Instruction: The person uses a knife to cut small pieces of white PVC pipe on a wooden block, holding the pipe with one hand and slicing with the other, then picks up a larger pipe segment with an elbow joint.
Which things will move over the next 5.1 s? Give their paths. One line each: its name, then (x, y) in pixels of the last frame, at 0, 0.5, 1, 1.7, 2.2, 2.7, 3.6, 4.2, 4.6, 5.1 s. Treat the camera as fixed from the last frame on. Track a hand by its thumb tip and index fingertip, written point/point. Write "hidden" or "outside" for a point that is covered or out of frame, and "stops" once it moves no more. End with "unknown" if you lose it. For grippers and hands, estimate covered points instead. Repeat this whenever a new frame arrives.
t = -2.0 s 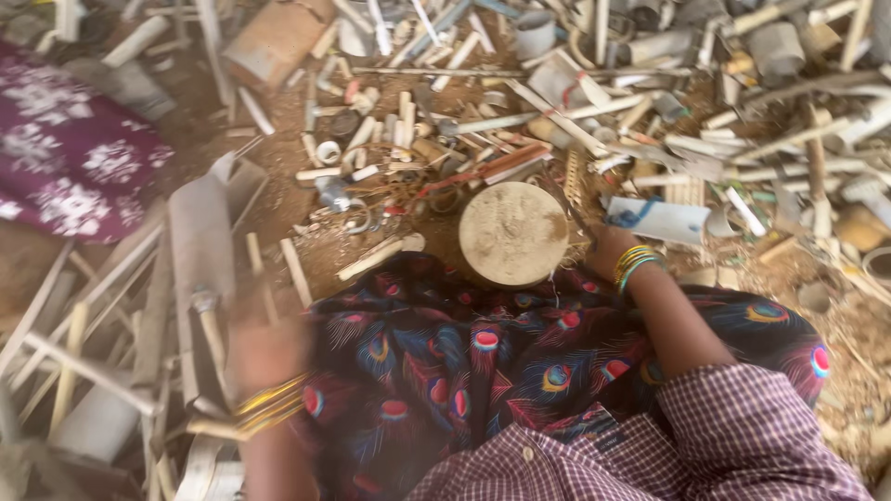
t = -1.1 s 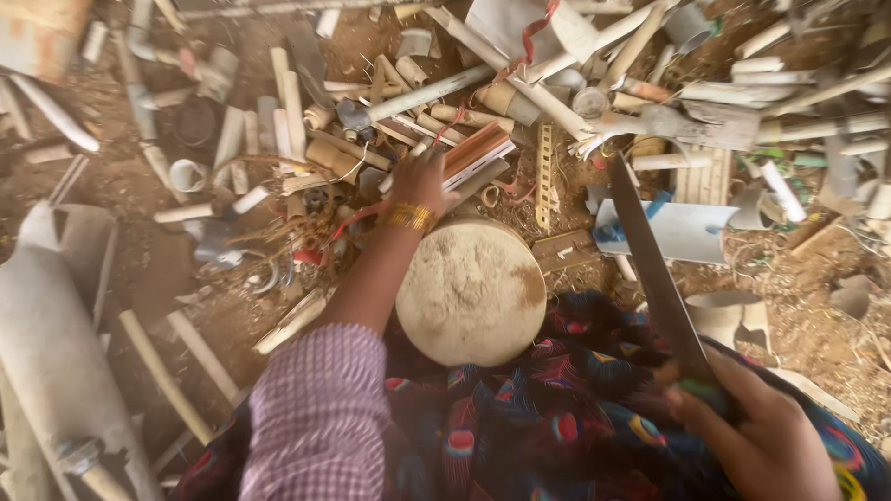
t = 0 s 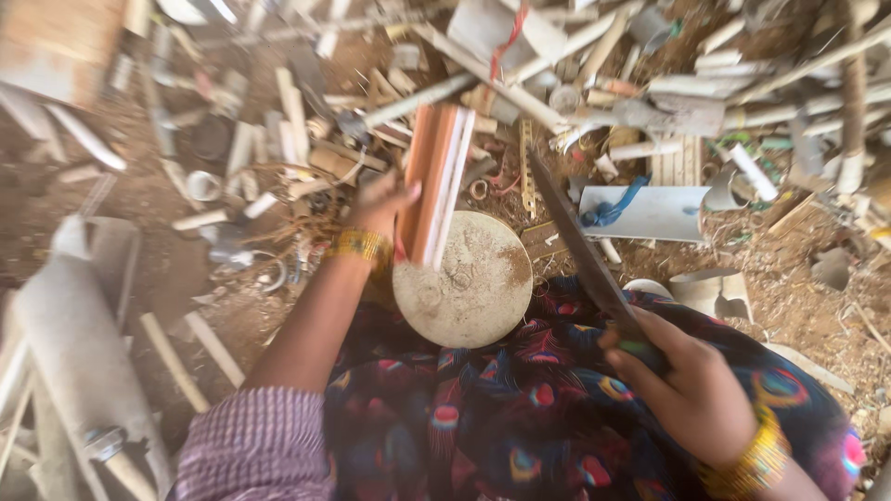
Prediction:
large knife with green handle: (585, 257) (506, 295) (508, 370) (516, 315) (492, 390) (509, 398) (516, 412) (517, 394) (513, 392) (522, 391)
orange and white slotted plastic panel: (434, 184) (317, 385) (370, 431) (379, 357) (393, 351) (360, 353) (338, 354) (342, 352) (363, 347) (359, 356)
left hand: (413, 193)/(412, 179) (322, 365)/(321, 366) (349, 401)/(358, 401) (351, 358)/(357, 347) (365, 350)/(373, 340) (343, 353)/(346, 339) (332, 351)/(334, 345) (330, 349)/(345, 347) (349, 342)/(366, 346) (340, 347)/(358, 352)
right hand: (615, 360)/(614, 327) (544, 384)/(547, 355) (510, 419)/(494, 378) (548, 382)/(540, 335) (523, 424)/(500, 384) (542, 422)/(514, 381) (535, 432)/(515, 401) (537, 423)/(510, 390) (538, 409)/(512, 376) (540, 412)/(509, 380)

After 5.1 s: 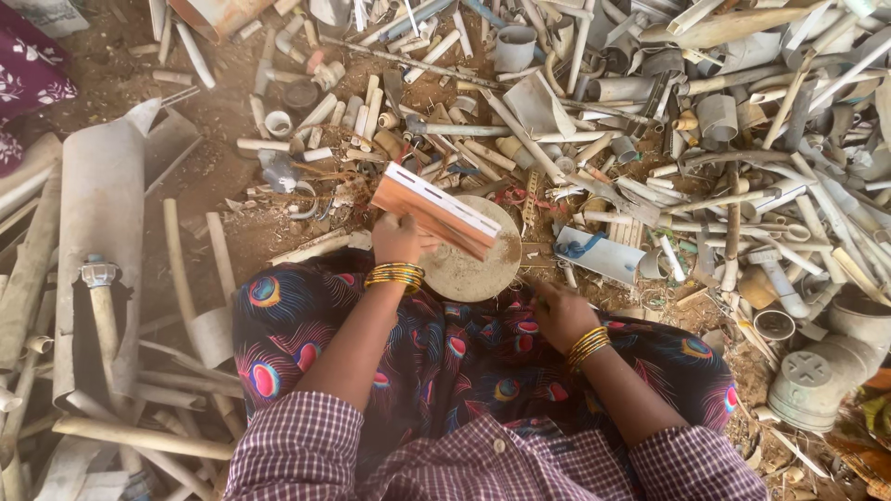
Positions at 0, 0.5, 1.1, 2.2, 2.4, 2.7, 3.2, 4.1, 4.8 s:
large knife with green handle: (526, 281) (530, 281) (515, 283) (511, 285) (512, 285) (514, 282) (526, 270) (571, 207) (586, 229)
orange and white slotted plastic panel: (436, 210) (441, 209) (448, 215) (461, 221) (464, 222) (463, 226) (417, 207) hidden hidden
left hand: (411, 211)/(418, 222) (413, 212)/(417, 223) (423, 215)/(429, 216) (435, 223)/(441, 225) (438, 225)/(444, 229) (440, 225)/(446, 231) (397, 217)/(399, 220) (188, 192)/(236, 185) (439, 199)/(430, 174)
right hand: (533, 298)/(520, 272) (534, 303)/(525, 275) (538, 305)/(525, 279) (528, 309)/(520, 280) (524, 308)/(516, 278) (518, 305)/(514, 277) (537, 296)/(529, 272) (571, 274)/(574, 272) (581, 284)/(579, 270)

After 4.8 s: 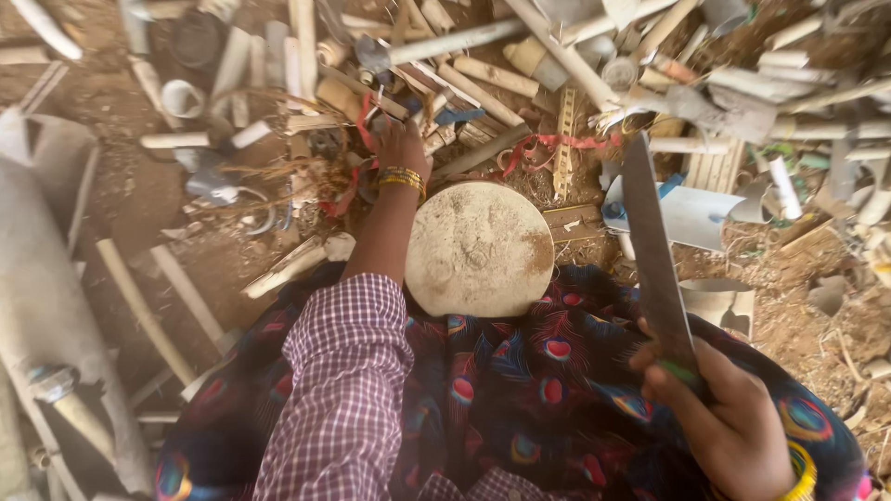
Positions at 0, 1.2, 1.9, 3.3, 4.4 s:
large knife with green handle: (657, 264) (644, 275) (611, 310) (536, 246) (514, 241)
red ribbon strip: (536, 143) (536, 143) (473, 168) (435, 202) (442, 194)
smooth white PVC pipe piece: hidden hidden (482, 228) (460, 289) (460, 289)
short broken cream pipe piece: hidden hidden (487, 217) (468, 268) (468, 268)
left hand: (429, 159)/(409, 125) (412, 161)/(415, 145) (452, 211)/(457, 197) (391, 299)/(398, 280) (387, 255)/(387, 256)
right hand: (654, 376)/(647, 337) (645, 377)/(637, 346) (632, 446)/(624, 416) (526, 307)/(536, 288) (522, 314)/(532, 291)

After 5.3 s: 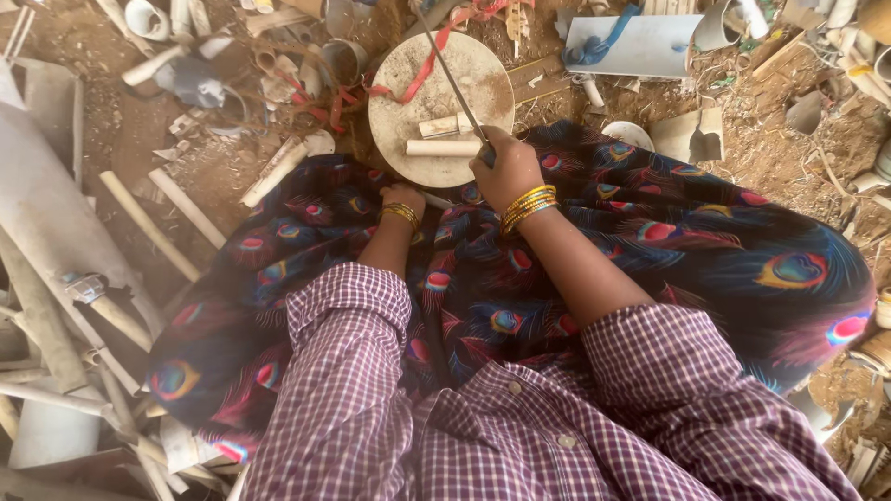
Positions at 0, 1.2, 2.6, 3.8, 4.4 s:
large knife with green handle: (455, 86) (478, 72) (489, 140) (483, 147) (474, 133)
dirty grey-white PVC pipe piece: (436, 200) hidden (406, 211) (425, 203) (401, 212)
left hand: (415, 204)/(411, 196) (454, 212)/(445, 200) (433, 174)/(427, 146) (424, 156)/(438, 145) (406, 154)/(435, 162)
right hand: (474, 162)/(480, 132) (492, 151)/(499, 126) (503, 191)/(489, 148) (503, 197)/(490, 160) (500, 193)/(489, 156)

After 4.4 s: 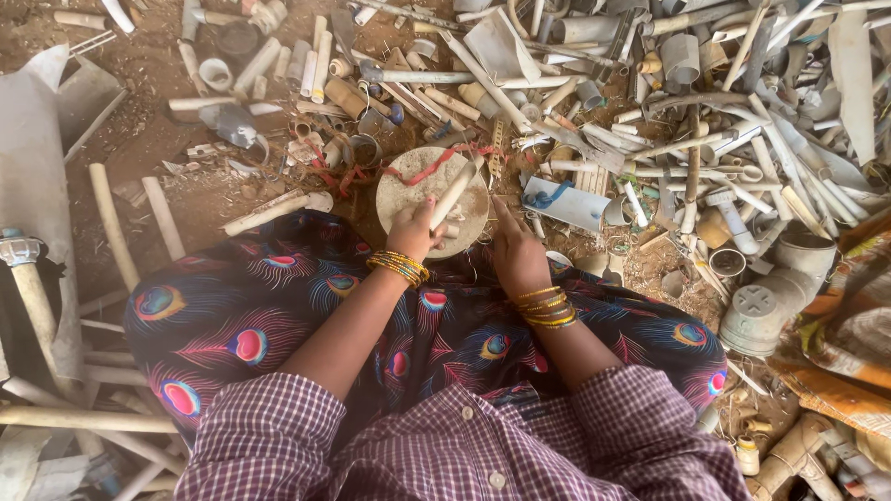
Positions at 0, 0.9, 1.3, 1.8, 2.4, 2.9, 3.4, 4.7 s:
large knife with green handle: (489, 192) (488, 182) (493, 190) (500, 201) (487, 201) (548, 158) (523, 184) (500, 193)
dirty grey-white PVC pipe piece: (452, 195) (453, 197) (469, 188) (464, 190) (448, 210) hidden hidden hidden
smooth white PVC pipe piece: (448, 231) (448, 231) (448, 231) (448, 231) (448, 231) (448, 231) (445, 230) (450, 175)
left hand: (430, 199)/(446, 214) (431, 195)/(446, 211) (455, 212)/(449, 191) (449, 210)/(444, 185) (449, 216)/(443, 194) (83, 236)/outside (425, 216)/(426, 217) (426, 200)/(437, 201)
right hand: (494, 239)/(494, 211) (499, 241)/(498, 209) (498, 247)/(490, 215) (507, 231)/(506, 204) (500, 241)/(502, 223) (531, 220)/(526, 215) (502, 235)/(522, 217) (506, 240)/(512, 215)

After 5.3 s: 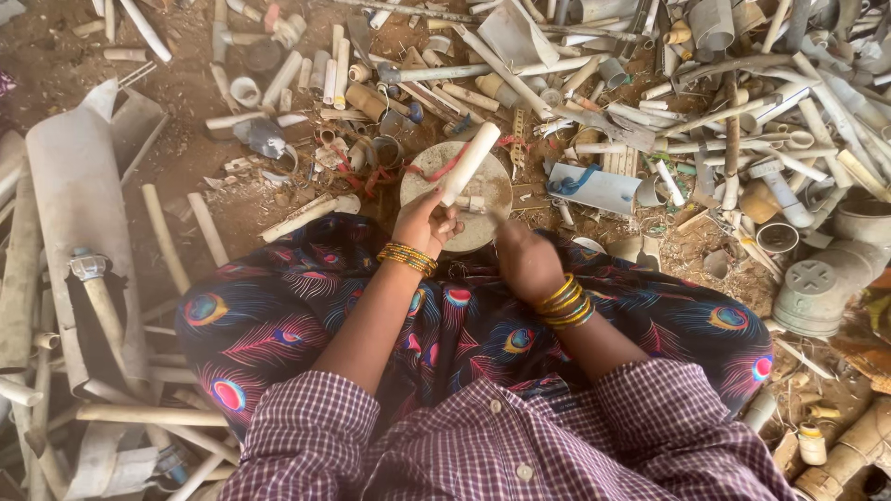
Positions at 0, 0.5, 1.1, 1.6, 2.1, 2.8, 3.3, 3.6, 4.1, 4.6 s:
large knife with green handle: (490, 217) (499, 212) (498, 177) (498, 150) (493, 213) (498, 158) (487, 216) (476, 205) (514, 195) (503, 191)
smooth white PVC pipe piece: (468, 164) (475, 169) (477, 168) (474, 175) (479, 178) (475, 191) (482, 179) (479, 176) (480, 177) (471, 170)
left hand: (437, 188)/(450, 191) (446, 193)/(459, 190) (463, 205)/(458, 184) (461, 207)/(445, 184) (463, 208)/(450, 187) (465, 212)/(456, 187) (460, 208)/(447, 191) (459, 206)/(447, 191) (458, 206)/(447, 193) (442, 197)/(454, 194)
right hand: (507, 232)/(500, 209) (508, 227)/(498, 201) (513, 222)/(506, 205) (520, 215)/(519, 213) (504, 227)/(500, 212) (514, 219)/(517, 223) (503, 227)/(503, 220) (505, 223)/(507, 221) (517, 223)/(520, 213) (510, 222)/(516, 221)

